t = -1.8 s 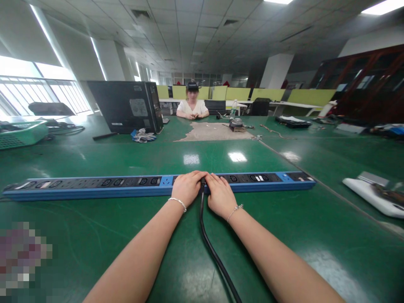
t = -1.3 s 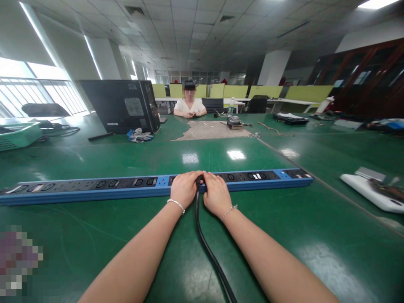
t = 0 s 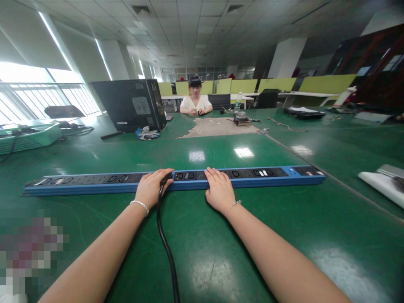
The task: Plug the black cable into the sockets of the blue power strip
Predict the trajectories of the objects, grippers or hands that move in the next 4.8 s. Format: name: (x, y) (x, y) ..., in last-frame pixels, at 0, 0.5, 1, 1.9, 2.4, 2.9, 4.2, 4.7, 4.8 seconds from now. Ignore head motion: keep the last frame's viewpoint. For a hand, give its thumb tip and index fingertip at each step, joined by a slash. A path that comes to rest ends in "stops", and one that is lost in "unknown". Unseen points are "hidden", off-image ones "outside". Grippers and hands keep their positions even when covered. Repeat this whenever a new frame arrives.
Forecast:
black power cable with plug: (162, 233) (161, 232) (124, 235) (125, 246) (126, 240) (154, 241) (186, 232) (197, 233) (198, 233)
left hand: (172, 180)/(173, 171) (169, 175)/(171, 168) (129, 174)/(129, 166) (135, 179)/(136, 171) (136, 166)/(134, 156) (168, 177)/(171, 169) (201, 173)/(203, 164) (205, 172)/(207, 166) (205, 173)/(207, 167)

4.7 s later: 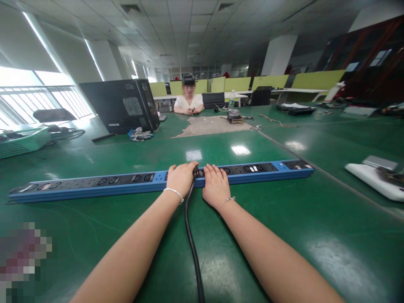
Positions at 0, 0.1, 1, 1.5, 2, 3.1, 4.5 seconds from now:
black power cable with plug: (189, 231) (190, 231) (189, 231) (192, 235) (252, 230) (259, 233) (303, 233)
left hand: (196, 171)/(198, 165) (196, 171)/(199, 166) (189, 182)/(186, 169) (191, 182)/(186, 169) (196, 184)/(186, 169) stops
right hand: (207, 182)/(205, 168) (207, 182)/(205, 168) (196, 179)/(190, 170) (195, 173)/(190, 168) (241, 160)/(241, 156) (236, 170)/(237, 162) (270, 166)/(268, 162)

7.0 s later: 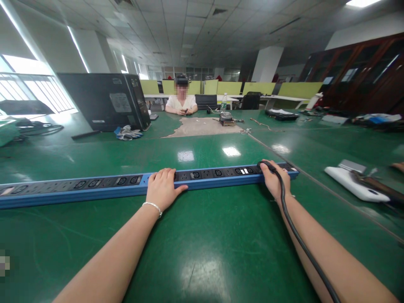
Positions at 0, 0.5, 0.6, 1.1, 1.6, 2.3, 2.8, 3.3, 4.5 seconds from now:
black power cable with plug: (294, 229) (290, 227) (289, 226) (297, 227) (289, 230) (266, 222) (256, 223) (251, 223) (265, 224)
right hand: (263, 165)/(262, 162) (260, 165)/(260, 161) (260, 165)/(261, 161) (262, 164)/(263, 165) (260, 169)/(259, 164) (241, 163)/(240, 157) (231, 167)/(230, 161) (229, 168)/(229, 162) (249, 161)/(243, 157)

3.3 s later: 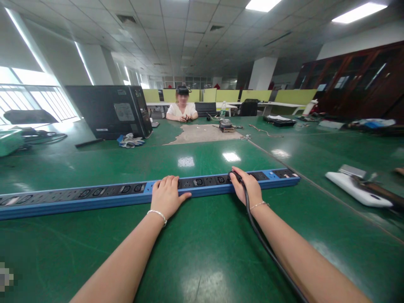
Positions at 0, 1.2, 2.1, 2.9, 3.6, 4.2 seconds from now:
black power cable with plug: (256, 231) (271, 232) (197, 239) (194, 248) (193, 247) (186, 236)
right hand: (232, 175)/(231, 169) (251, 168)/(245, 164) (184, 176)/(187, 174) (185, 188)/(189, 175) (198, 194)/(191, 179) (193, 196)/(192, 180)

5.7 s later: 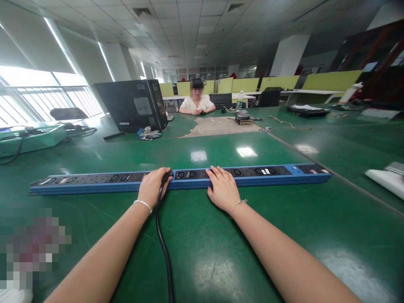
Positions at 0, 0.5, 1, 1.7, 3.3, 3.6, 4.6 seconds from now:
black power cable with plug: (160, 233) (159, 231) (161, 231) (116, 236) hidden (97, 238) (148, 231)
left hand: (171, 178)/(170, 172) (172, 177)/(170, 172) (172, 178)/(171, 171) (131, 172)/(129, 168) unknown

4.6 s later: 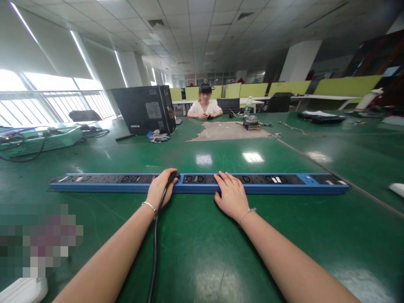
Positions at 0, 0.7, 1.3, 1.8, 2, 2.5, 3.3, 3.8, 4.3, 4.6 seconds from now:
black power cable with plug: (156, 234) (156, 243) (157, 231) (156, 228) (156, 227) (174, 226) (212, 230) (209, 229) stops
left hand: (176, 178)/(177, 170) (178, 181)/(178, 173) (178, 180)/(178, 173) (178, 181)/(178, 174) (178, 180)/(177, 173) (200, 177)/(199, 169) (215, 178)/(215, 172) (212, 178)/(211, 171) (212, 179)/(210, 172) (211, 180)/(213, 175)

